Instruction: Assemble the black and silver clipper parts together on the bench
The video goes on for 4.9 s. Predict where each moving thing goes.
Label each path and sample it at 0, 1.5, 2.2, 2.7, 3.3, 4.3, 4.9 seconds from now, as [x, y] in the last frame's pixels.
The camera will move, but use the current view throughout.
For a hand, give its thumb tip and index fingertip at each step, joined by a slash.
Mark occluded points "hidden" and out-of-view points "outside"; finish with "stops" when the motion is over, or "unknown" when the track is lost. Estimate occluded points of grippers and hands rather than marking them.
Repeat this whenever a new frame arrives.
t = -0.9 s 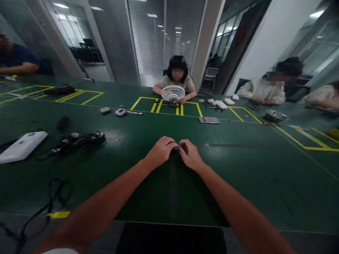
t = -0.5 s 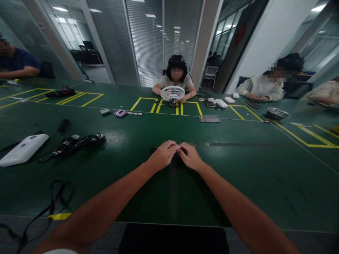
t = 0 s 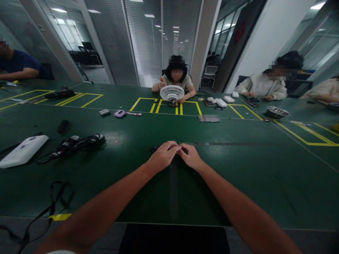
black and silver clipper with cord: [172, 151] [170, 147] [166, 154] [166, 155] [180, 145] hidden hidden
left hand: [175, 152]/[182, 147] [166, 141]/[165, 142] [168, 145]/[163, 154] [159, 142]/[156, 148] [154, 138]/[153, 144] [161, 140]/[159, 147] [160, 139]/[160, 146]
right hand: [177, 149]/[177, 153] [181, 147]/[178, 147] [186, 143]/[182, 142] [164, 143]/[170, 146] [180, 146]/[180, 143] [275, 152]/[276, 151] unknown

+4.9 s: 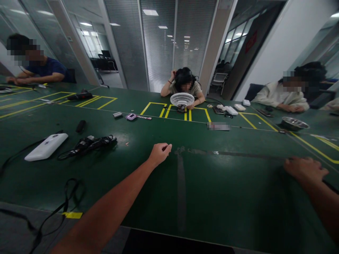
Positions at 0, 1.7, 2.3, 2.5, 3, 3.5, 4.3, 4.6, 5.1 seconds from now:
black and silver clipper with cord: [102, 143] [109, 140] [186, 149] [187, 153] [187, 156] [186, 156] stops
left hand: [171, 145]/[170, 152] [118, 142]/[114, 140] [186, 153]/[188, 144] [187, 159]/[190, 150] [186, 161]/[190, 151] [189, 161]/[189, 151] [125, 139]/[118, 133] [124, 140]/[122, 135] [121, 137]/[123, 135]

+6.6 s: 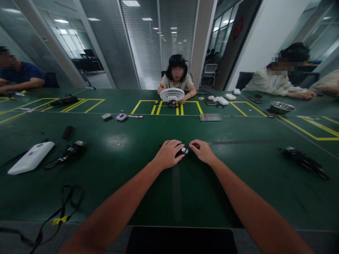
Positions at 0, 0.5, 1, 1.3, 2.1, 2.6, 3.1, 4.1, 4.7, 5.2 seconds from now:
black and silver clipper with cord: [181, 151] [180, 149] [179, 149] [179, 149] [179, 150] [179, 149] [178, 145] [186, 150] [260, 134] hidden
left hand: [183, 155]/[185, 145] [180, 154]/[181, 146] [180, 154]/[181, 146] [180, 154]/[181, 146] [180, 154]/[181, 146] [179, 156]/[180, 144] [182, 149]/[180, 143] [184, 148]/[184, 148] [172, 141]/[175, 148] [173, 142]/[175, 149]
right hand: [190, 145]/[189, 146] [189, 149]/[188, 149] [189, 151]/[188, 151] [189, 151]/[188, 151] [188, 150]/[187, 150] [187, 149]/[186, 148] [193, 138]/[188, 134] [189, 140]/[187, 135] [252, 134]/[254, 132] [275, 148]/[276, 149]

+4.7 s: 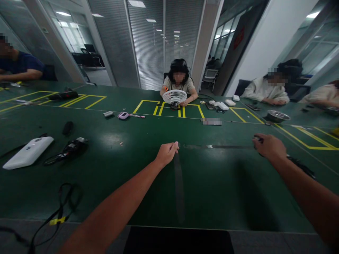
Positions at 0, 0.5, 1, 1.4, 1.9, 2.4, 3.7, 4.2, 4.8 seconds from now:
black and silver clipper with cord: [261, 140] hidden hidden hidden hidden hidden [284, 158] stops
left hand: [178, 143]/[179, 149] [178, 143]/[179, 150] [179, 144]/[179, 151] [179, 144]/[179, 151] [179, 144]/[178, 152] [179, 146]/[179, 152] [176, 148]/[178, 141] [97, 138]/[76, 134] [80, 143]/[64, 146]
right hand: [253, 140]/[254, 137] [273, 154]/[273, 155] unknown

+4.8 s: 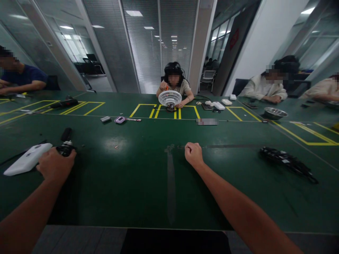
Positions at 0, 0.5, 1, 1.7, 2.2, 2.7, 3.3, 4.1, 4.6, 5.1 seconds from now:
black and silver clipper with cord: [65, 150] [140, 134] [169, 147] [169, 150] [170, 151] [170, 151] [170, 152] [171, 153] [170, 153] [165, 153]
left hand: [75, 148]/[61, 151] [144, 137]/[138, 129] [171, 153]/[169, 143] [174, 157]/[171, 145] [173, 158]/[173, 143] [173, 158]/[172, 146] [172, 157]/[172, 145] [172, 156]/[173, 149] [172, 157]/[174, 150] [139, 137]/[139, 132]
right hand: [189, 148]/[187, 152] [186, 144]/[184, 148] [182, 144]/[178, 140] [173, 151]/[172, 147] [174, 155]/[171, 145] [173, 154]/[173, 146] [174, 155]/[172, 146] [175, 157]/[172, 149] [180, 149]/[177, 143] [181, 148]/[179, 143]

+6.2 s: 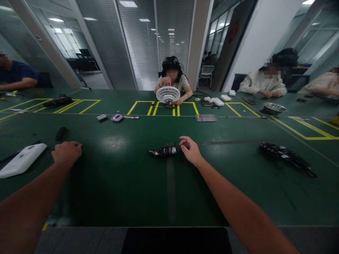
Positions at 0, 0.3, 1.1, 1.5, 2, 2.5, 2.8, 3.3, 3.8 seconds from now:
black and silver clipper with cord: [164, 151] [164, 151] [171, 150] [168, 149] stops
left hand: [82, 144]/[79, 145] [114, 133]/[113, 132] [172, 148]/[173, 147] [172, 152]/[172, 144] [171, 156]/[172, 147] stops
right hand: [182, 146]/[179, 139] [182, 146]/[179, 139] [174, 148]/[173, 148] [177, 145]/[176, 145] [178, 149]/[178, 149] [178, 150]/[177, 149] [178, 150]/[177, 149] [177, 150]/[177, 150] [175, 150]/[175, 150]

